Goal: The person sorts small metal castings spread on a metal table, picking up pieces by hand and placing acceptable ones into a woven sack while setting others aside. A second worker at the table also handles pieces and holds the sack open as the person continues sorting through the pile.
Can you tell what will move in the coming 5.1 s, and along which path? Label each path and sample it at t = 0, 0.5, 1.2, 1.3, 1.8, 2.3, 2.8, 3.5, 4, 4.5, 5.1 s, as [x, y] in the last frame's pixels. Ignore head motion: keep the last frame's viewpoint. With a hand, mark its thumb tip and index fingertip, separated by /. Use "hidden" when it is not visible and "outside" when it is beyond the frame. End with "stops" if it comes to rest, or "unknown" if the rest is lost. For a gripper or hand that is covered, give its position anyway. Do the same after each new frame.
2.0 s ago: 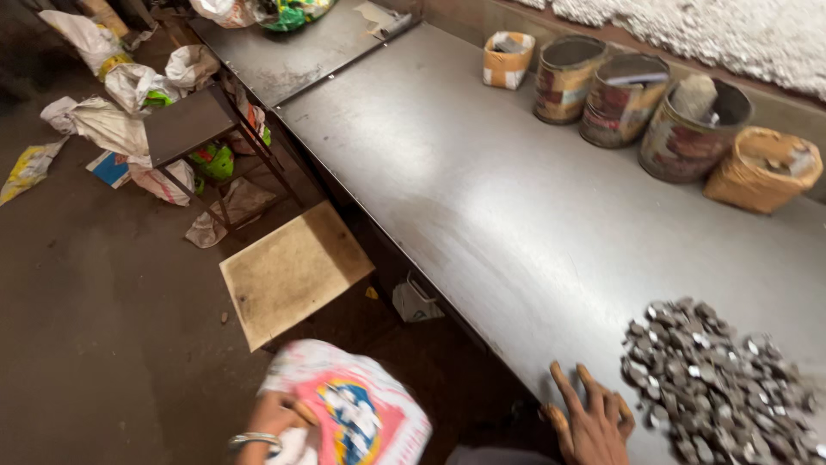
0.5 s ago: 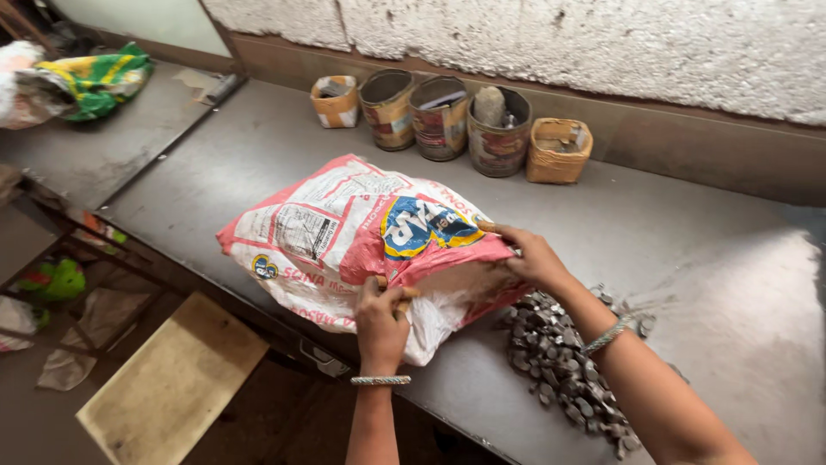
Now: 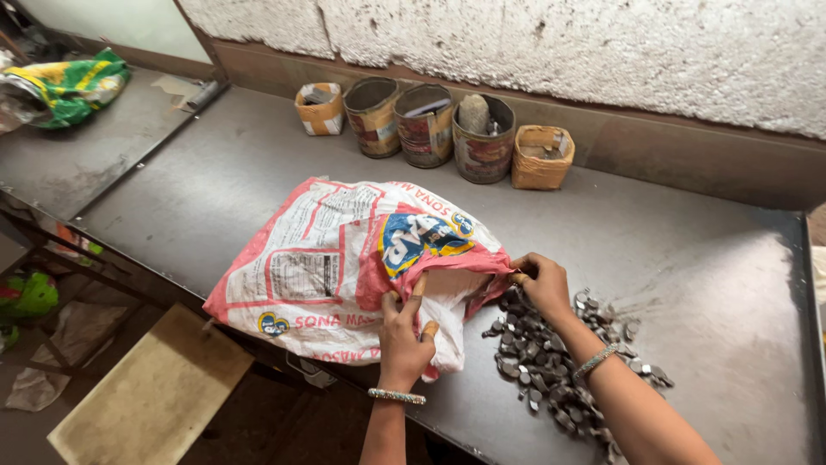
pink and white woven sack: [361, 274] [372, 256] [373, 260] [375, 262] [377, 262] [377, 264] [352, 270] [398, 277] [420, 268] [414, 287] [450, 270]
left hand: [430, 327]/[420, 273] [415, 307]/[402, 269] [430, 308]/[412, 272] [427, 306]/[414, 269] [425, 313]/[415, 276] [423, 320]/[420, 305] [381, 319]/[365, 317] [282, 304]/[306, 278] [360, 285]/[365, 275] [376, 380]/[351, 365] [343, 333]/[374, 327]
right hand: [510, 272]/[509, 259] [530, 256]/[522, 241] [531, 253]/[526, 241] [538, 255]/[539, 235] [453, 330]/[435, 314] [545, 303]/[548, 269] [468, 288]/[464, 274] [456, 323]/[437, 329] [434, 343]/[435, 274] [438, 305]/[424, 284] [466, 266]/[454, 264]

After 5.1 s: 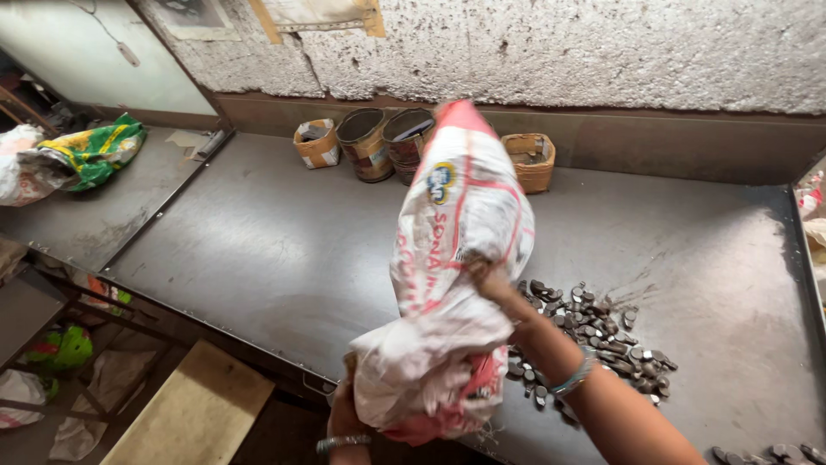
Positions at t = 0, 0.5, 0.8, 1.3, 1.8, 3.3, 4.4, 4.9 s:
pink and white woven sack: [445, 278] [451, 260] [410, 275] [390, 295] [431, 285] [379, 308] [439, 292] [424, 315]
left hand: [350, 348]/[381, 340] [352, 290]/[388, 282] [313, 320]/[360, 292] [451, 391]/[361, 388] [399, 347]/[357, 345] [414, 352]/[430, 340] [373, 317]/[410, 317] [341, 311]/[368, 325]
right hand: [459, 272]/[448, 272] [494, 267]/[487, 227] [395, 320]/[354, 249] [466, 280]/[497, 241] [492, 328]/[493, 288] [479, 350]/[432, 293] [475, 275]/[447, 290] [499, 284]/[489, 279]

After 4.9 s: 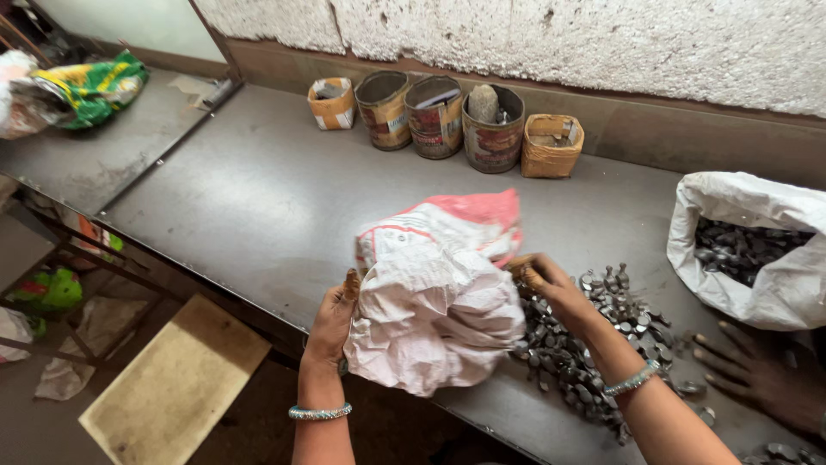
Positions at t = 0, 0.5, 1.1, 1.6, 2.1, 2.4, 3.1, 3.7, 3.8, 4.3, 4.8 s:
pink and white woven sack: [436, 291] [445, 272] [459, 284] [442, 345] [378, 297] [381, 270] [407, 247] stops
pile of dark metal castings: [600, 349] [600, 349] [600, 349] [600, 349] [600, 349] [600, 349] [600, 349] [595, 341] [579, 343] [565, 347] [555, 355]
left hand: [354, 278]/[379, 295] [435, 285]/[432, 278] [444, 351]/[443, 352] [372, 351]/[388, 357] [320, 314]/[325, 322] [362, 297]/[364, 307] [421, 282]/[371, 284] [582, 298]/[577, 270] [606, 303]/[610, 271] [614, 310]/[622, 294] [604, 333]/[606, 316]
right hand: [518, 267]/[506, 261] [490, 325]/[498, 277] [531, 301]/[527, 304] [500, 308]/[491, 324] [596, 399]/[603, 354] [627, 428]/[650, 384] [646, 446]/[659, 356] [621, 432]/[627, 346] [611, 433]/[620, 349] [594, 383]/[611, 344] [600, 374]/[629, 320]

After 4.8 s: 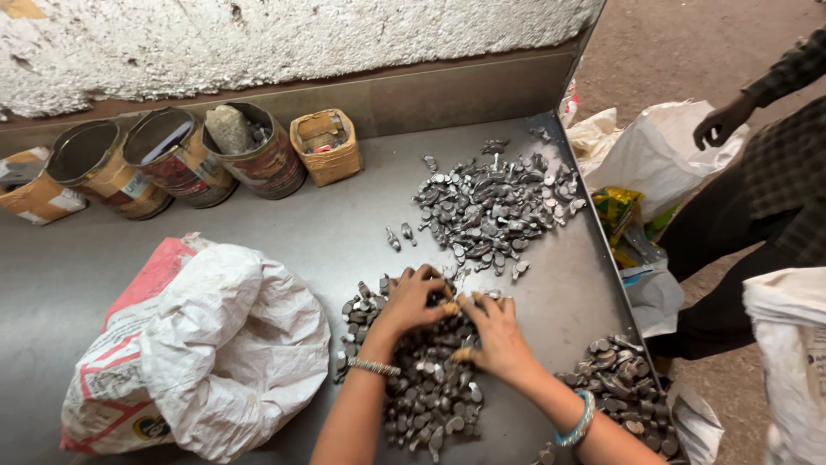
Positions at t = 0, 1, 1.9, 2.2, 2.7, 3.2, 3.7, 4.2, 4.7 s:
pile of dark metal castings: [413, 368] [405, 386] [397, 371] stops
a few small metal castings: hidden [489, 346] [530, 286] [529, 309] [523, 307] [518, 319] [528, 314] [538, 322] [526, 253]
left hand: [449, 315]/[446, 295] [420, 368]/[417, 345] [484, 418]/[482, 398] [489, 410]/[487, 391] [471, 375]/[466, 355] [477, 373]/[471, 355] [465, 307]/[453, 281] [434, 253]/[407, 205] [440, 262]/[423, 205]
right hand: [460, 357]/[461, 295] [484, 345]/[477, 325] [524, 284]/[534, 265] [535, 300]/[540, 280] [534, 318]/[519, 286] [528, 336]/[518, 307] [533, 326]/[534, 305] [544, 335]/[544, 312] [512, 259]/[519, 245]

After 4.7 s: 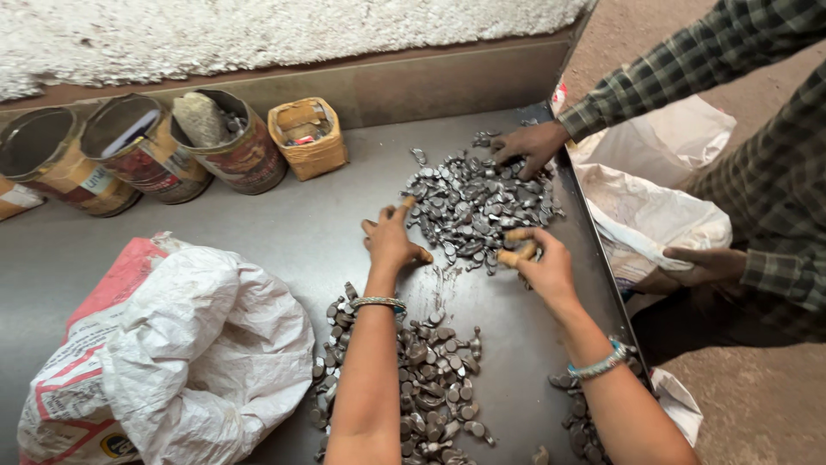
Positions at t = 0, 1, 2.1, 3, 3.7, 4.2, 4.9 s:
handful of shiny metal castings: [475, 220] [475, 220] [475, 220] [475, 220] [466, 223] [458, 209] [528, 229]
left hand: [429, 261]/[411, 201] [433, 259]/[421, 205] [420, 246]/[422, 204] [429, 259]/[406, 190] [453, 256]/[434, 188] [465, 243]/[453, 184] [524, 258]/[528, 213]
right hand: [504, 258]/[511, 243] [526, 259]/[522, 254] [465, 228]/[456, 198] [511, 231]/[550, 211] [468, 247]/[493, 185] [465, 224]/[473, 184] [538, 249]/[546, 210]

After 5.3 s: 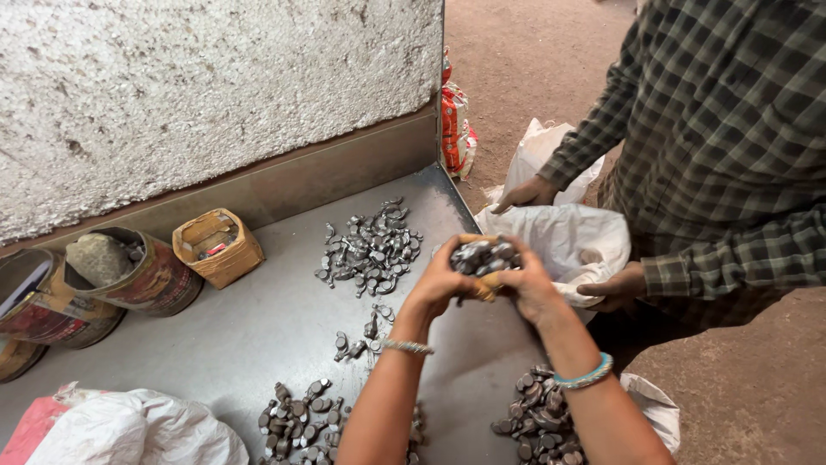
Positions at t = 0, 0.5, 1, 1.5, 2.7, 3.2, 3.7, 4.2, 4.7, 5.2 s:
handful of shiny metal castings: [485, 258] [558, 243] hidden hidden hidden hidden hidden hidden hidden hidden
handful of shiny metal castings: hidden hidden hidden [350, 220] [350, 220] [356, 220] [379, 310] [379, 314] [372, 286] [490, 192]
left hand: [488, 286]/[486, 238] [574, 244]/[543, 178] [357, 301]/[327, 229] [372, 295]/[359, 235] [412, 225]/[412, 193] [353, 250]/[350, 192] [359, 320]/[368, 268] [370, 349]/[346, 282] [386, 299]/[376, 266] [506, 207]/[496, 168]
right hand: [492, 271]/[496, 230] [545, 231]/[556, 199] [414, 295]/[434, 215] [386, 283]/[367, 236] [439, 212]/[452, 174] [368, 259]/[352, 187] [413, 324]/[385, 274] [407, 350]/[404, 258] [384, 296]/[366, 264] [498, 202]/[480, 173]

